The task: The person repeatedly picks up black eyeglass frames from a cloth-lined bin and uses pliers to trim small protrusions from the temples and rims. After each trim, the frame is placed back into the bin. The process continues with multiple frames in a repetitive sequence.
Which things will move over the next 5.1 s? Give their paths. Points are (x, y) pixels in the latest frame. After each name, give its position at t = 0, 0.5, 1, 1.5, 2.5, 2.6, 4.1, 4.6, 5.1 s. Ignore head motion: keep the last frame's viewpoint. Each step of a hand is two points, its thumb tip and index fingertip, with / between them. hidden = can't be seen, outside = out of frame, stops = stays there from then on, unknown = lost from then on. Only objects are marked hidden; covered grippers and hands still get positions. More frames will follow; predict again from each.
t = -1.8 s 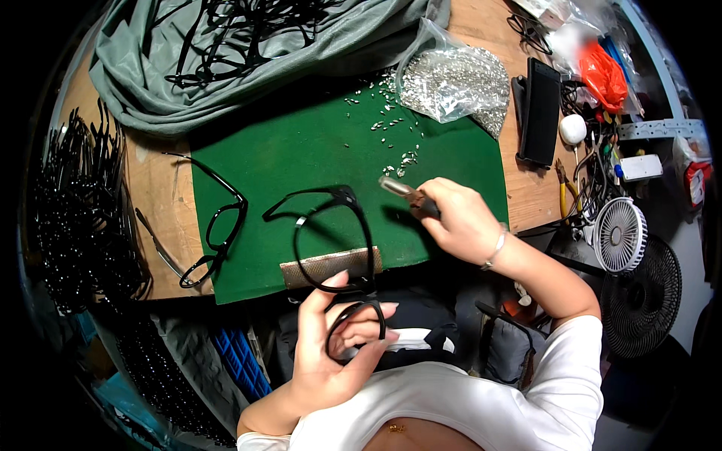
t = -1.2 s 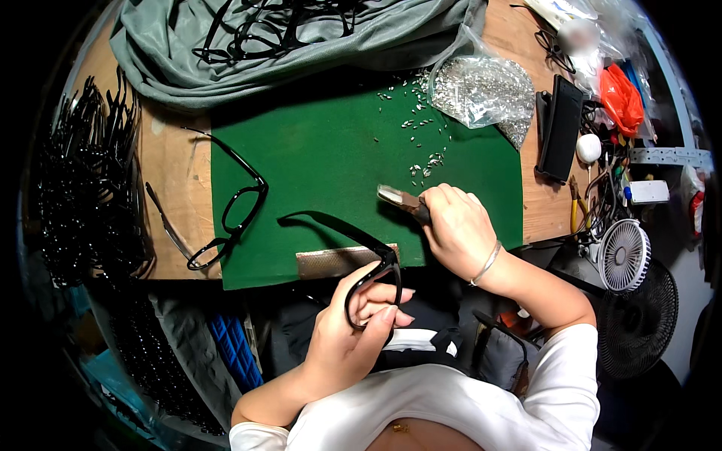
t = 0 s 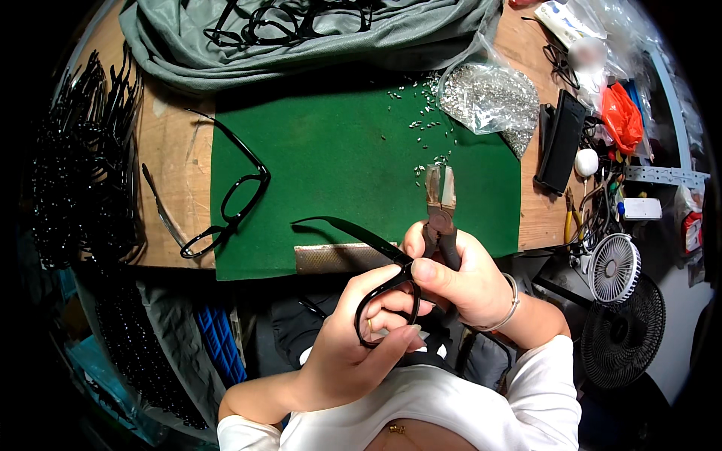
flat-jaw pliers with dark handles: (440, 220) (439, 227) (418, 296) (432, 251) (422, 223) (420, 224) (456, 251) (441, 229) (428, 301)
black eyeglass frame: (413, 313) (398, 327) (378, 339) (378, 335) (198, 215) stops
black eyeglass frame: hidden hidden hidden hidden (311, 11) (311, 11) (351, 184) (379, 177) (361, 185)
left hand: (409, 335)/(397, 267) (388, 342)/(378, 272) (369, 351)/(376, 299) (376, 338)/(377, 282) (207, 65)/(204, 37) (199, 35)/(198, 11) (408, 281)/(342, 195) (404, 294)/(344, 187) (392, 311)/(322, 187)
right hand: (418, 260)/(415, 261) (415, 281)/(411, 264) (414, 324)/(420, 303) (428, 276)/(433, 254) (417, 244)/(423, 224) (414, 244)/(421, 225) (415, 271)/(423, 256) (418, 281)/(413, 277) (427, 334)/(422, 308)

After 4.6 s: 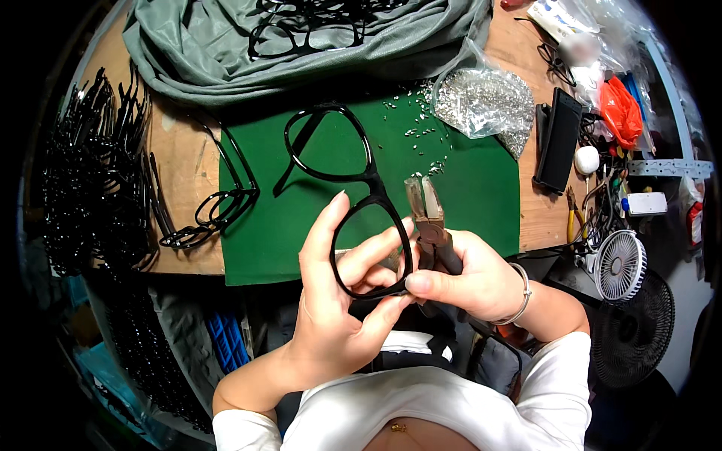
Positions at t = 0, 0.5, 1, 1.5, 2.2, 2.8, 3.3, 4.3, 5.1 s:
flat-jaw pliers with dark handles: (431, 231) (424, 301) (429, 272) (434, 209) (421, 210) (421, 214) (434, 294) (419, 228) (413, 202)
black eyeglass frame: (376, 184) (359, 192) (351, 184) (352, 284) (390, 295) (402, 309) (385, 340) (353, 325) hidden
left hand: (399, 294)/(337, 194) (386, 309)/(316, 195) (385, 292)/(317, 189) (371, 339)/(337, 280) (389, 310)/(374, 258) (399, 323)/(386, 261) (377, 350)/(382, 294) (344, 344)/(338, 277) (272, 39)/(265, 21)
right hand: (409, 281)/(407, 277) (421, 332)/(419, 308) (427, 306)/(415, 268) (442, 230)/(445, 211) (423, 231)/(425, 214) (400, 260)/(397, 261) (430, 322)/(424, 305) (412, 250)/(417, 235) (431, 215)/(425, 175)

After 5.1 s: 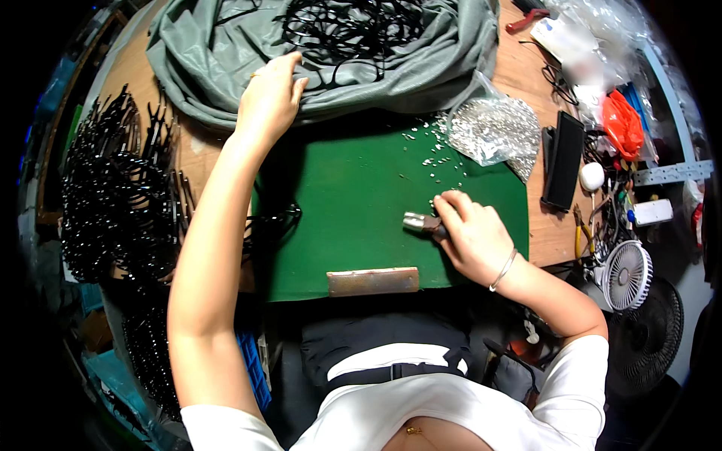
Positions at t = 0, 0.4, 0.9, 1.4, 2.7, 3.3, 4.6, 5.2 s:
flat-jaw pliers with dark handles: (432, 225) (465, 217) (434, 206) (491, 251) (447, 307) (444, 268) (459, 235) (450, 312)
black eyeglass frame: (333, 67) (391, 152) (418, 250) (409, 206) (417, 219) (402, 264) (433, 312) (413, 342)
left hand: (306, 73)/(298, 56) (299, 127)/(327, 141) (428, 324)/(383, 251) (439, 292)/(391, 219) (428, 313)/(381, 223) (410, 339)/(375, 271) (429, 333)/(419, 278) (401, 358)/(409, 312)
right hand: (447, 237)/(443, 201) (468, 231)/(471, 220) (442, 222)/(448, 209) (459, 272)/(464, 264) (447, 325)/(464, 308) (449, 283)/(453, 240) (431, 271)/(433, 270) (445, 338)/(448, 330)

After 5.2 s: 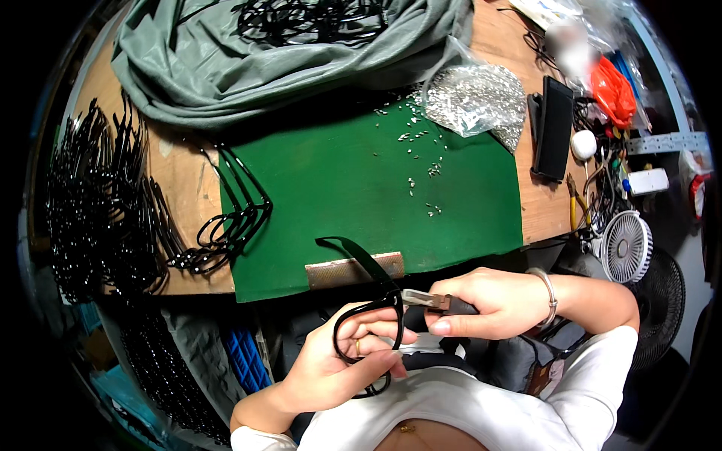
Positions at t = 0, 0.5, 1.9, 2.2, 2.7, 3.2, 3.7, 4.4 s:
flat-jaw pliers with dark handles: (439, 302) (429, 299) (425, 230) (437, 243) (449, 207) (445, 205) (471, 211) (443, 302)
black eyeglass frame: (398, 342) (402, 348) hidden hidden (213, 242) stops
black eyeglass frame: hidden hidden (306, 17) (334, 16) (358, 219) (392, 199) (417, 178) (398, 202)
left hand: (388, 357)/(393, 306) (393, 355)/(398, 307) (294, 27)/(287, 12) (309, 7)/(308, 16) (372, 326)/(301, 230) (424, 302)/(353, 203) (439, 269)/(396, 187) (416, 315)/(360, 205)
right hand: (436, 332)/(439, 321) (425, 318)/(442, 295) (421, 251)/(422, 228) (439, 259)/(435, 235) (452, 226)/(455, 211) (438, 226)/(442, 212) (445, 255)/(446, 254) (445, 336)/(443, 309)

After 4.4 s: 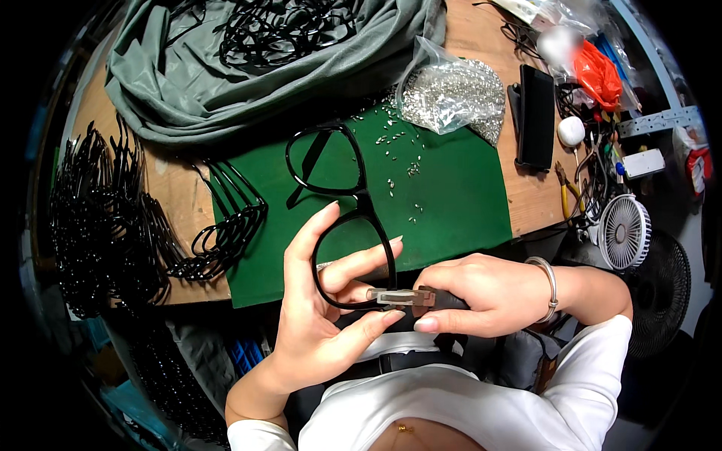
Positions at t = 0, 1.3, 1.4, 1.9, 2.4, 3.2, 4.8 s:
flat-jaw pliers with dark handles: (422, 298) (409, 214) (417, 211) (422, 224) (429, 237) (410, 292) (415, 225)
black eyeglass frame: (231, 263) (231, 263) (231, 263) (231, 263) (231, 263) (231, 263) (223, 293)
black eyeglass frame: (222, 258) (222, 258) (222, 258) (222, 258) (222, 258) (222, 258) (217, 291)
black eyeglass frame: (213, 255) (213, 255) (213, 255) (213, 255) (213, 255) (213, 255) (215, 287)
black eyeglass frame: (204, 253) (204, 253) (204, 253) (204, 253) (204, 253) (204, 253) (210, 284)
black eyeglass frame: (364, 202) (379, 310) (380, 303) (402, 292) (385, 331) (385, 339) (210, 279)
left hand: (391, 310)/(328, 208) (382, 349)/(375, 306) (368, 308)/(380, 317) (398, 315)/(381, 267) (380, 347)/(373, 287) (376, 349)/(379, 302) (250, 271)/(235, 266)
right hand: (424, 331)/(425, 305) (423, 227)/(425, 212) (423, 227)/(426, 213) (391, 259)/(394, 251) (413, 294)/(413, 276) (407, 312)/(426, 284) (410, 247)/(415, 231)

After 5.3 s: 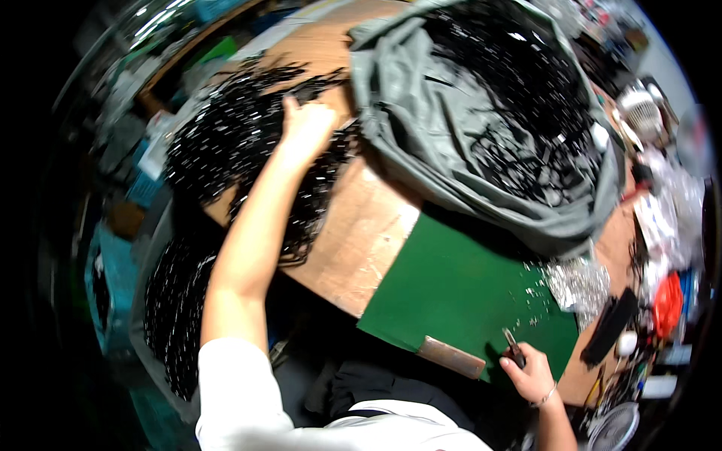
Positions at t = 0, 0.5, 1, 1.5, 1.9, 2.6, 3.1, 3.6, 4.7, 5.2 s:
flat-jaw pliers with dark handles: (516, 351) (500, 348) (504, 353) (504, 360) (527, 345) (509, 339) (529, 363) (532, 352) (485, 390) (496, 364)
black eyeglass frame: hidden hidden (497, 151) (542, 234) (461, 299) (490, 316) (506, 313) (516, 313) (504, 317) (483, 328)
left hand: (313, 126)/(321, 126) (508, 180)/(516, 173) (474, 152)/(485, 140) (533, 200)/(528, 204) (446, 353)/(432, 293) (478, 383)/(473, 306) (493, 375)/(499, 319) (497, 381)/(501, 312) (484, 384)/(484, 309) (469, 388)/(472, 323)
right hand: (502, 362)/(509, 355) (496, 362)/(503, 353) (497, 366)/(505, 359) (506, 371)/(518, 353) (521, 360)/(529, 349) (509, 356)/(519, 346) (504, 368)/(510, 361) (508, 369)/(506, 367) (478, 404)/(489, 396) (495, 377)/(517, 349)

